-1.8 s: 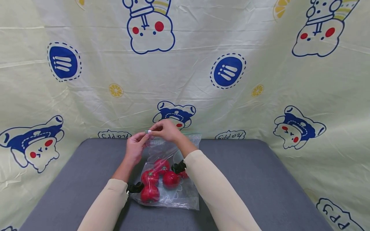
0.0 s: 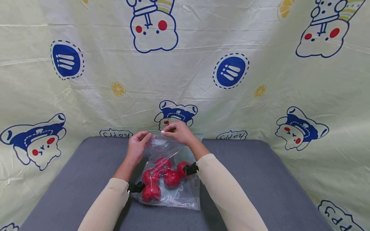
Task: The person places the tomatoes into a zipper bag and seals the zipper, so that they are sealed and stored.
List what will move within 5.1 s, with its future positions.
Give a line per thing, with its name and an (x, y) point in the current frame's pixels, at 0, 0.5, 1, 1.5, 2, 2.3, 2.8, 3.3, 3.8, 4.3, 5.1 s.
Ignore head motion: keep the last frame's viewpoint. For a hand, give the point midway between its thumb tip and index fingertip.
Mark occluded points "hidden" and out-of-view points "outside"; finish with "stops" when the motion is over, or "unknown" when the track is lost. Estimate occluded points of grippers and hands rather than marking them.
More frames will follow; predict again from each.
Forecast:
right hand: (169, 134) (173, 134) (176, 134) (180, 135) (184, 135) (186, 136) (189, 136) (192, 136) (195, 135) (197, 135) (202, 133)

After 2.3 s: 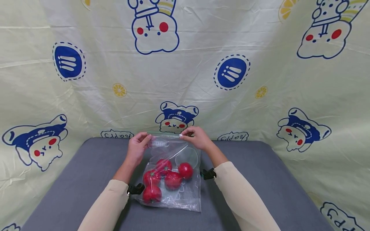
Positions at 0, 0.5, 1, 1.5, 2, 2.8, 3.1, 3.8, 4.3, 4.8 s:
right hand: (187, 137) (190, 137) (193, 137) (196, 137) (198, 136) (203, 135) (205, 135) (209, 135) stops

